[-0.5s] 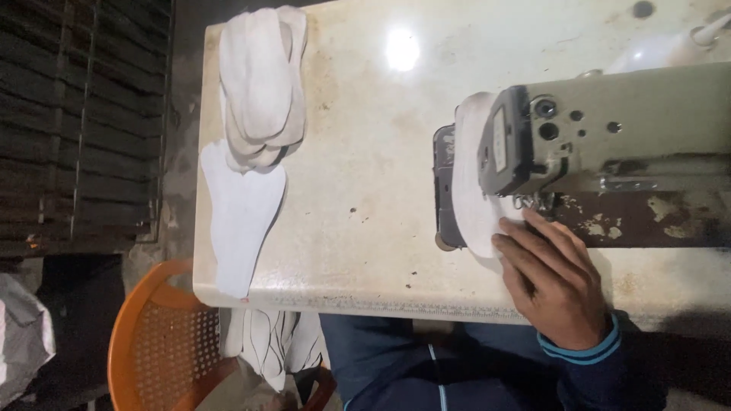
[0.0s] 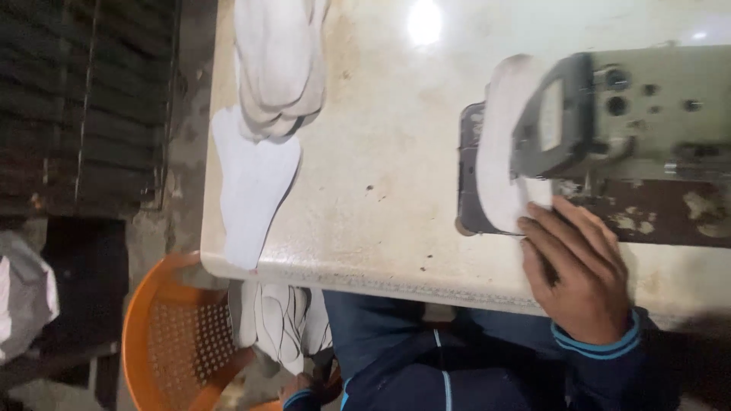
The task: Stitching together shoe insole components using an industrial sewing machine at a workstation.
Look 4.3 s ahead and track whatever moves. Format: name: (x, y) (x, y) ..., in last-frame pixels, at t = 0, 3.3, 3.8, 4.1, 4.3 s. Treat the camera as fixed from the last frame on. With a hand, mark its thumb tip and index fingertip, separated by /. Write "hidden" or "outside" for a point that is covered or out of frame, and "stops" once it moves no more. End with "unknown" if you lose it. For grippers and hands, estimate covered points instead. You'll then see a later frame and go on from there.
off-white shoe insole: (501, 144) (535, 29) stops
off-white shoe insole: hidden (161, 318) (470, 282) (509, 285) (512, 280)
left hand: (317, 377)/(311, 385) (131, 338)/(150, 320) (451, 312)/(445, 268) (489, 312)/(484, 263) (494, 307)/(487, 255)
right hand: (527, 237)/(521, 221) (520, 237)/(518, 221) (521, 251)/(525, 221) (553, 243)/(534, 219) (546, 246)/(535, 221)

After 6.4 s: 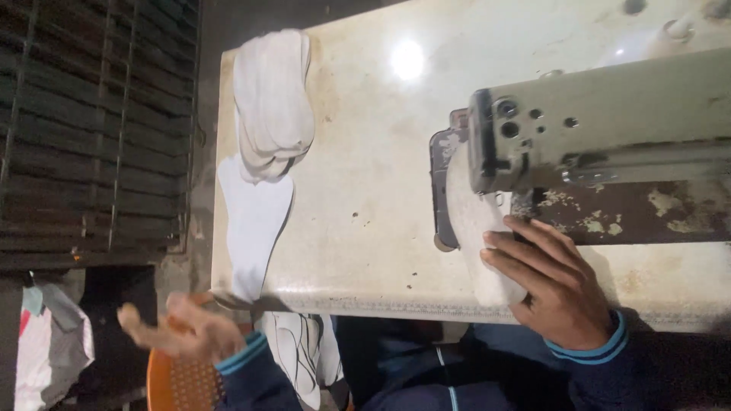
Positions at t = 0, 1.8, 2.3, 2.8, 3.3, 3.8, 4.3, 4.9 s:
off-white shoe insole: (475, 226) (450, 168) (454, 153) (446, 137) (446, 137) (446, 137) (446, 137) (551, 43)
white shoe insole: hidden hidden hidden (204, 342) (455, 267) (492, 291) (493, 271) (478, 246)
right hand: (518, 277)/(486, 250) (500, 250)/(486, 238) (496, 249)/(485, 238) (498, 253)/(492, 231) (515, 262)/(494, 227) (517, 248)/(491, 228) (506, 258)/(485, 234) (510, 262)/(485, 245)

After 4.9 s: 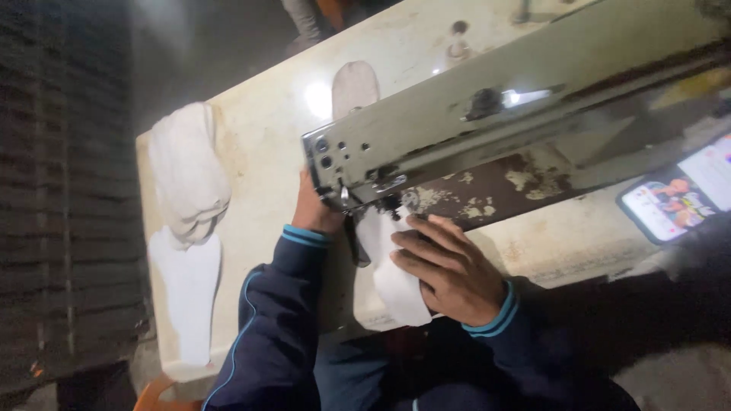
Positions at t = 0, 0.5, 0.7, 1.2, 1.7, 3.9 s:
off-white shoe insole: (353, 94) (314, 118) (300, 140) (303, 123) (309, 121) (196, 173)
white shoe insole: (391, 260) (385, 243) stops
left hand: (345, 169)/(348, 143) (295, 169)/(274, 159) (285, 174)/(282, 171) (285, 167)/(282, 170) (286, 161)/(283, 164) (263, 404)/(269, 392)
right hand: (422, 267)/(394, 259) (483, 284)/(456, 262) outside outside unknown

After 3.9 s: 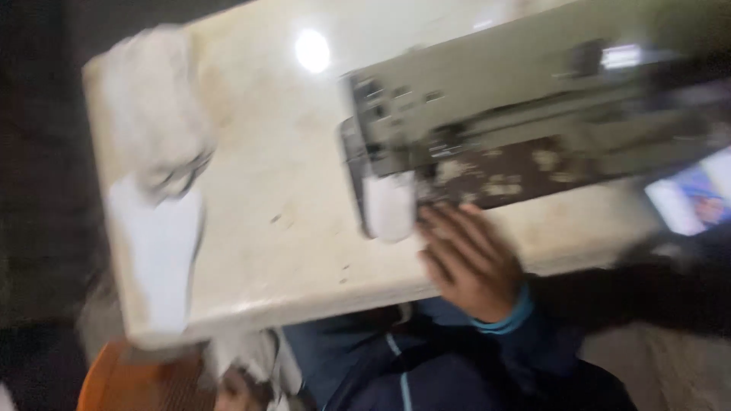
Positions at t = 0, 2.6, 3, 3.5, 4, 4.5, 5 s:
white shoe insole: hidden hidden hidden hidden (250, 365) outside (419, 300)
left hand: (239, 364)/(244, 352) (279, 398)/(259, 390) (267, 402)/(252, 402) (291, 373)/(282, 363) (280, 365)/(279, 364) outside/(243, 394) (408, 324)/(376, 265)

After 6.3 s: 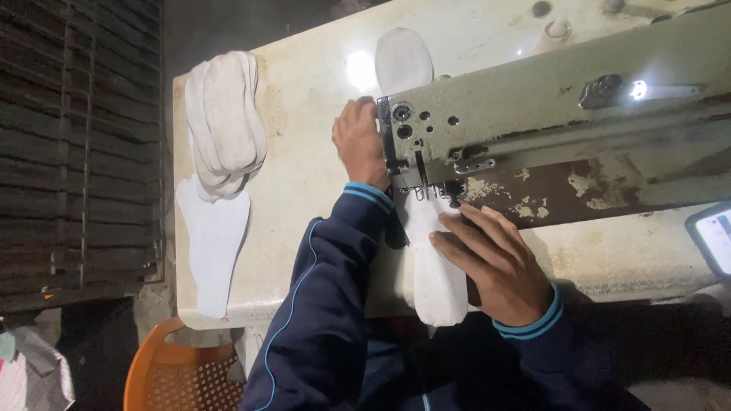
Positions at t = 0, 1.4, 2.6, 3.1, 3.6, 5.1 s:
white shoe insole: (401, 74) (217, 117) stops
white shoe insole: (434, 249) (391, 103) stops
white shoe insole: hidden hidden hidden hidden (269, 368) (334, 322)
left hand: (379, 119)/(381, 117) (322, 269)/(316, 258) (312, 370)/(302, 364) (305, 344)/(300, 329) (267, 336)/(260, 338) (312, 319)/(305, 309)
right hand: (478, 248)/(435, 237) (713, 297)/outside unknown

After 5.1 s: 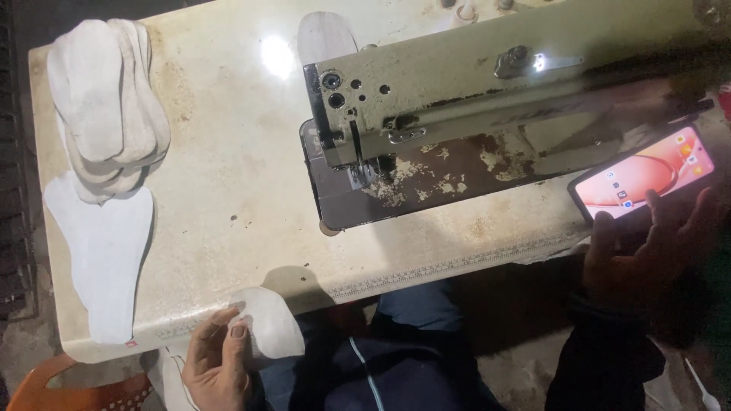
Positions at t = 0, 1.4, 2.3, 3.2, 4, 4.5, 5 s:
white shoe insole: (324, 48) (324, 48) (324, 48) (290, 64) (111, 64) (131, 144) (131, 144)
white shoe insole: (265, 324) (380, 263) (370, 230) (361, 222) (363, 202) (382, 193) (397, 185)
left hand: (239, 325)/(230, 316) (372, 298)/(367, 260) (315, 231)/(320, 220) (297, 88)/(275, 73) (79, 97)/(76, 83) outside (204, 391)/(188, 393)
right hand: (603, 213)/(650, 195) (399, 205)/(370, 203) (399, 216)/(366, 208) (370, 273)/(348, 233) (417, 250)/(355, 235) unknown

